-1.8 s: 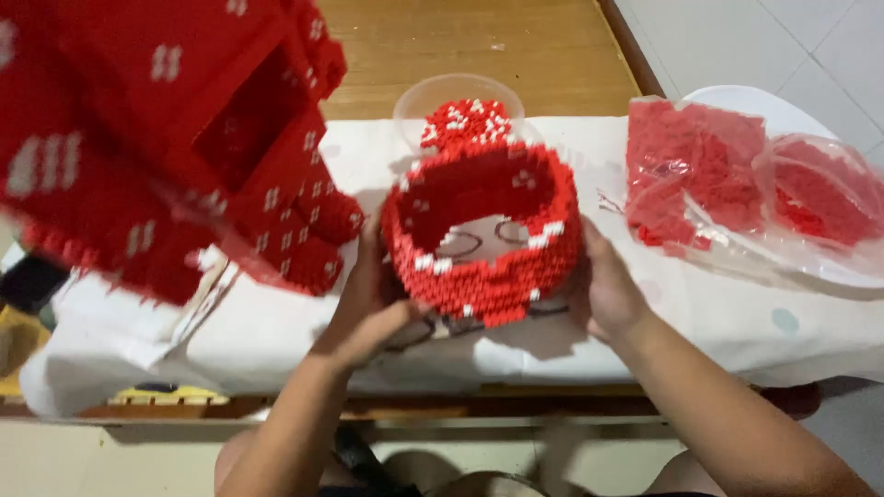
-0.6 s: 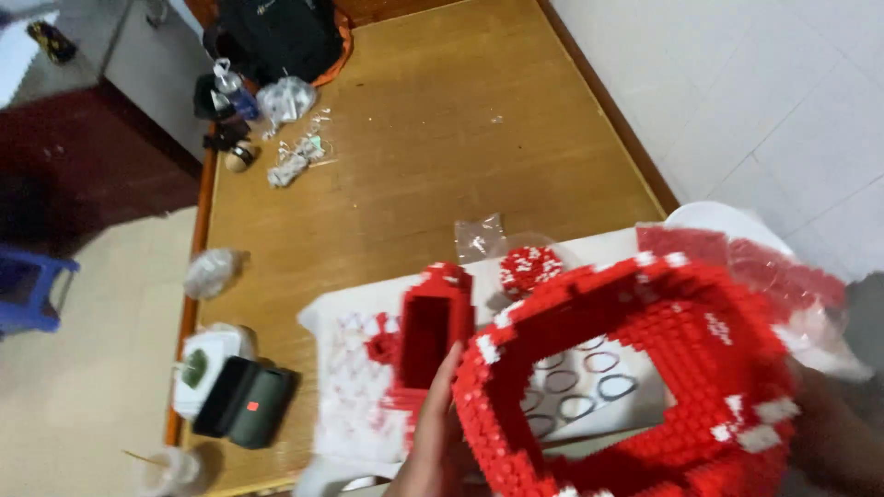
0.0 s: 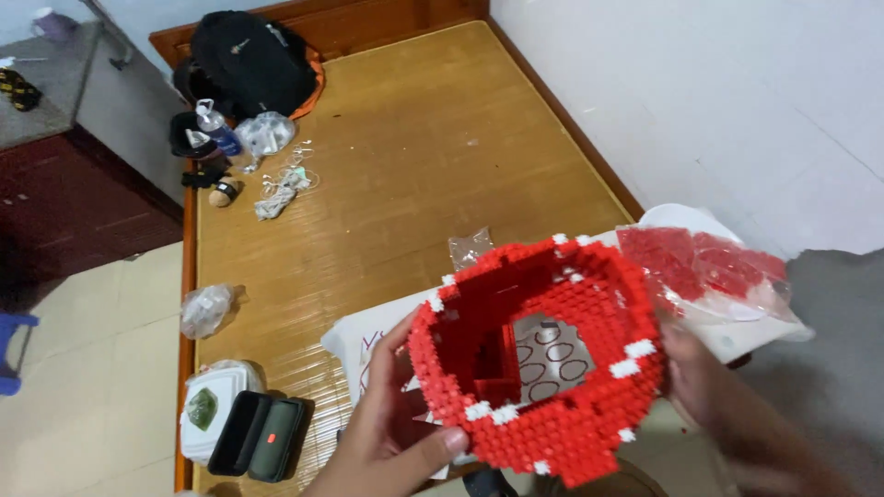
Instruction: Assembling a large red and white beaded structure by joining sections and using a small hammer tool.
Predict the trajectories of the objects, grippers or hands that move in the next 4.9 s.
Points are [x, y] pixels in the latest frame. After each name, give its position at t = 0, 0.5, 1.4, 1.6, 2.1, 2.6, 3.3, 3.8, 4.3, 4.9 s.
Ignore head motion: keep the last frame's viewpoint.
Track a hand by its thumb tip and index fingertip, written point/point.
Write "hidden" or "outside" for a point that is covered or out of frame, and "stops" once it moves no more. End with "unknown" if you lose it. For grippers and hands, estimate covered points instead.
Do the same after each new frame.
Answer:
hollow rounded red and white brick section: [536, 359] [511, 398] [500, 355] [511, 342] [528, 271] [552, 290] [590, 320] [504, 322] [492, 332] [491, 325]
left hand: [466, 428]/[433, 311] [425, 487]/[408, 370] [425, 414]/[413, 322] [422, 387]/[419, 314] [425, 293]/[461, 240] [432, 318]/[455, 287] [422, 317]/[447, 279] [443, 339]/[444, 271] [442, 357]/[436, 276] [437, 336]/[436, 277]
right hand: [630, 323]/[599, 327] [647, 370]/[576, 340] [620, 386]/[595, 331] [627, 360]/[586, 318] [664, 293]/[623, 258] [622, 296]/[594, 276] [638, 303]/[620, 300] [572, 314]/[571, 285] [552, 327]/[553, 285] [552, 321]/[550, 286]

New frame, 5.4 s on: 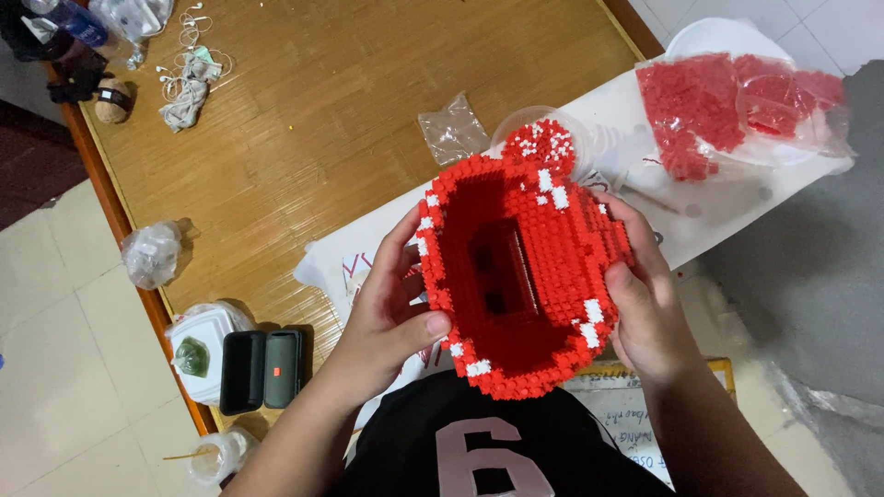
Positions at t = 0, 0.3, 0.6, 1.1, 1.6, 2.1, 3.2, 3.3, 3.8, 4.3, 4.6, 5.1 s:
left hand: [443, 318]/[426, 208] [448, 317]/[426, 214] [458, 319]/[429, 212] [458, 310]/[435, 211] [391, 287]/[370, 208] [335, 467]/[353, 380] [389, 270]/[387, 221] [409, 289]/[399, 236] [423, 317]/[407, 178] [444, 349]/[442, 197] [454, 356]/[448, 218] [455, 345]/[444, 224]
right hand: [616, 266]/[592, 199] [610, 269]/[593, 199] [611, 268]/[590, 200] [595, 252]/[586, 195] [691, 269]/[651, 212] outside/[638, 426] [708, 250]/[637, 198] [697, 244]/[602, 204] [594, 300]/[604, 163] [556, 298]/[531, 193] [562, 290]/[534, 185] [567, 291]/[533, 186]

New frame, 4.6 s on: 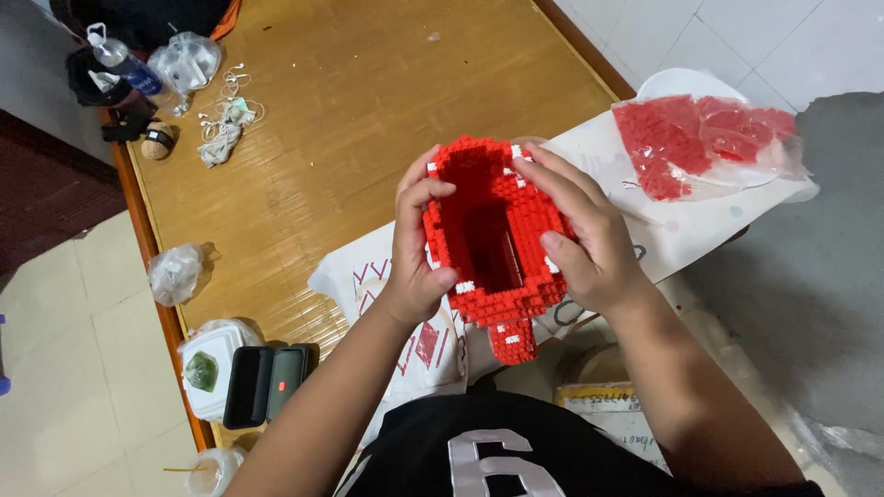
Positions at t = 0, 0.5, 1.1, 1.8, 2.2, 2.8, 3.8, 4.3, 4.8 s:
left hand: [454, 285]/[451, 188] [455, 276]/[448, 194] [456, 277]/[450, 193] [463, 258]/[416, 171] [469, 255]/[420, 173] [443, 194]/[437, 162] [443, 189]/[440, 170] [446, 151]/[432, 110] [451, 169]/[473, 134]
right hand: [539, 232]/[516, 156] [543, 232]/[515, 157] [543, 229]/[515, 158] [541, 243]/[544, 157] [543, 242]/[547, 156] [537, 179]/[529, 146] [518, 174]/[506, 156] [518, 155]/[517, 125] [496, 149]/[477, 150]

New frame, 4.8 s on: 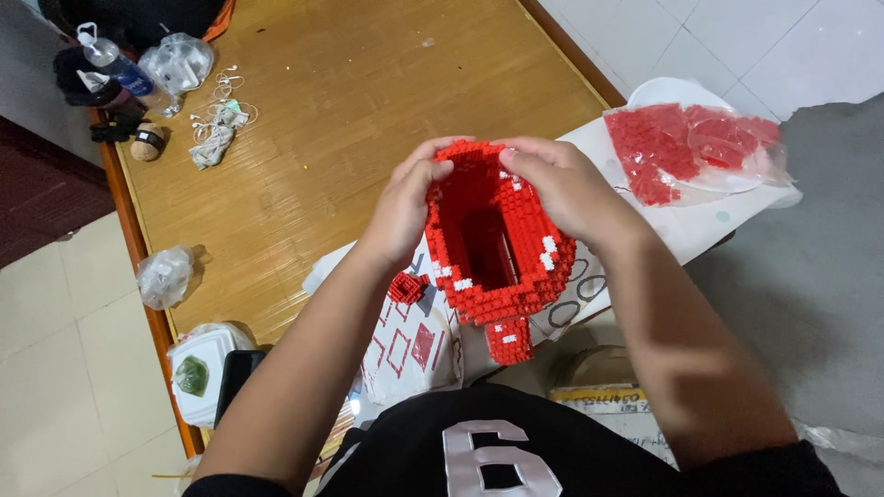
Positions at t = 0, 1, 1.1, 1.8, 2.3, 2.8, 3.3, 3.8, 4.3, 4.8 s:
left hand: [451, 170]/[473, 136] [485, 315]/[462, 201] [509, 340]/[503, 242] [515, 343]/[506, 264] [506, 314]/[523, 279] [443, 215]/[424, 159] [442, 215]/[427, 164] [425, 203]/[425, 168] [429, 207]/[427, 167] [437, 148]/[451, 155]
right hand: [497, 150]/[477, 152] [556, 242]/[539, 169] [544, 262]/[510, 209] [532, 307]/[513, 227] [496, 311]/[498, 259] [557, 203]/[541, 156] [559, 203]/[540, 162] [546, 191]/[528, 149] [553, 194]/[533, 154] [546, 152]/[527, 140]

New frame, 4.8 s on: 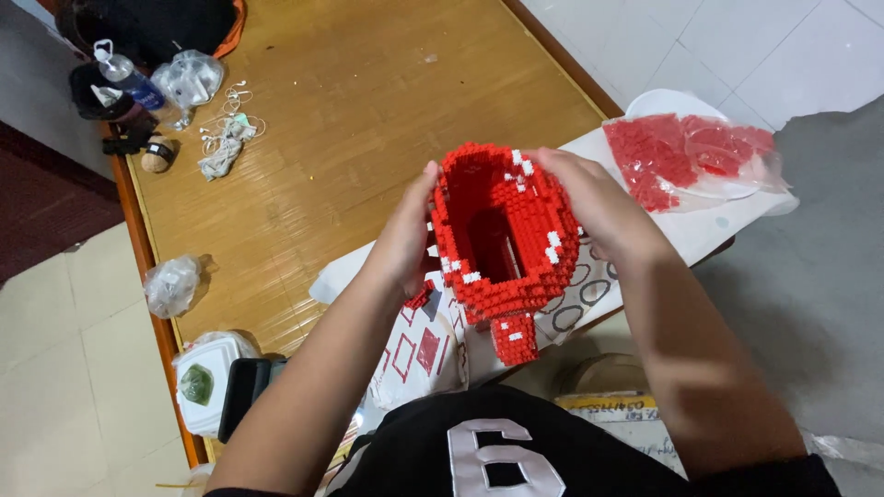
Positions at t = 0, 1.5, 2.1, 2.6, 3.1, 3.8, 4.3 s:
hollow rounded red and white brick section: [503, 228] [504, 229] [506, 223] [504, 222] [505, 224] [507, 237] [514, 253]
left hand: [446, 153]/[458, 162] [488, 283]/[432, 178] [430, 268]/[391, 165] [451, 225]/[445, 156] [448, 228]/[443, 159] [426, 216]/[449, 200] [445, 230]/[449, 207]
right hand: [549, 157]/[531, 147] [563, 214]/[544, 166] [586, 216]/[561, 161] [559, 226]/[546, 159] [560, 227]/[548, 163] [582, 229]/[544, 223] [592, 202]/[585, 238]

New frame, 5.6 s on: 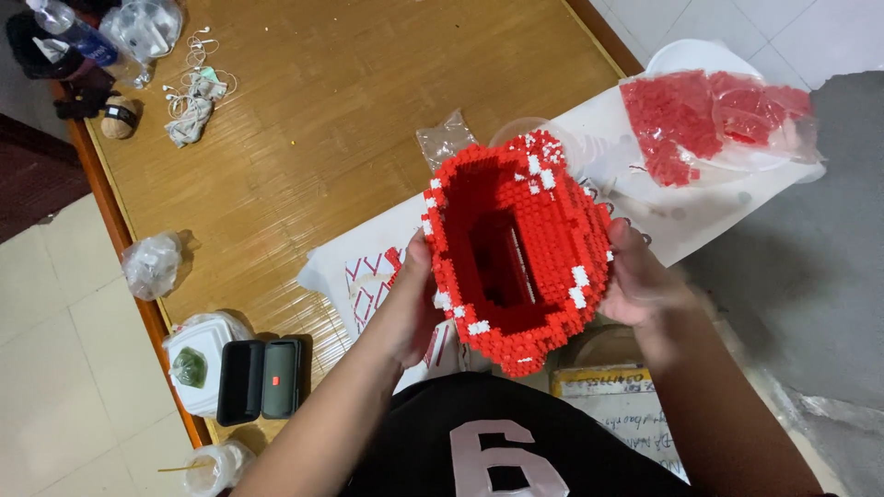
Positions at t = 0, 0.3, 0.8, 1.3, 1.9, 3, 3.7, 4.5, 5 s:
hollow rounded red and white brick section: [517, 251] [519, 249] [519, 247] [519, 268] [494, 267] [505, 269] [481, 279] [503, 261] [500, 263]
left hand: [418, 220]/[451, 209] [431, 227]/[467, 231] [436, 229]/[432, 215] [411, 219]/[434, 153] [448, 210]/[469, 152] [471, 224]/[505, 144] [464, 186]/[499, 128] [475, 195]/[500, 134] [492, 315]/[516, 249]
right hand: [615, 219]/[537, 227] [607, 231]/[544, 243] [592, 233]/[560, 216] [553, 344]/[627, 245] [503, 364]/[527, 311] [559, 372]/[576, 273] [407, 484]/[528, 285] [517, 373]/[555, 282] [527, 363]/[578, 263]

